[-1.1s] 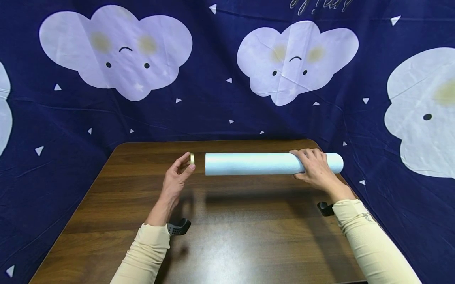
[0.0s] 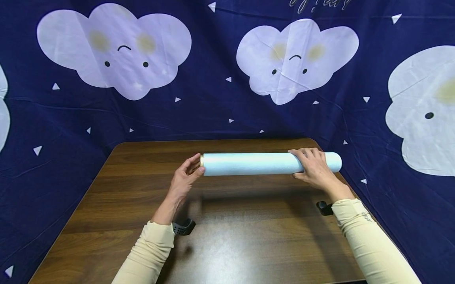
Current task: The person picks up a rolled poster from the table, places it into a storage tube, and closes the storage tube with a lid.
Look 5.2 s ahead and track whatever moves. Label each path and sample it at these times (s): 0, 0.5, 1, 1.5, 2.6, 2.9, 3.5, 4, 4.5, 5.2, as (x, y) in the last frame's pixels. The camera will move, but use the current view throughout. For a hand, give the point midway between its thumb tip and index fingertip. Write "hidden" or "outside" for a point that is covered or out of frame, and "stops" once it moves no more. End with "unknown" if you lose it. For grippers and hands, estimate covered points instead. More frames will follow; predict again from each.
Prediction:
light blue storage tube: (272, 163) (271, 164) (273, 164) (271, 163) (270, 164) (269, 164) (269, 164) (266, 164) (263, 165) (261, 169)
left hand: (203, 161) (203, 162) (203, 165) (202, 164) (202, 164) (201, 163) (189, 157) (192, 155) (209, 163) (209, 169)
right hand: (292, 163) (290, 164) (292, 164) (290, 163) (288, 165) (288, 164) (288, 164) (285, 164) (282, 165) (276, 169)

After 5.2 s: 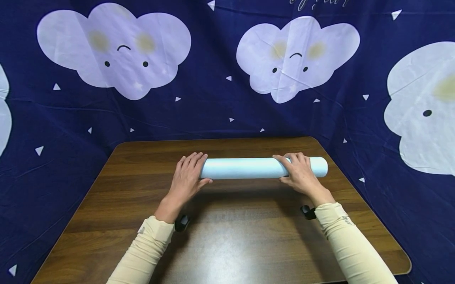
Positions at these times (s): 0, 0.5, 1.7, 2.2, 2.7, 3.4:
light blue storage tube: (262, 168) (256, 174) (253, 184) stops
left hand: (209, 168) (207, 174) (206, 184) stops
right hand: (277, 168) (270, 174) (265, 184) stops

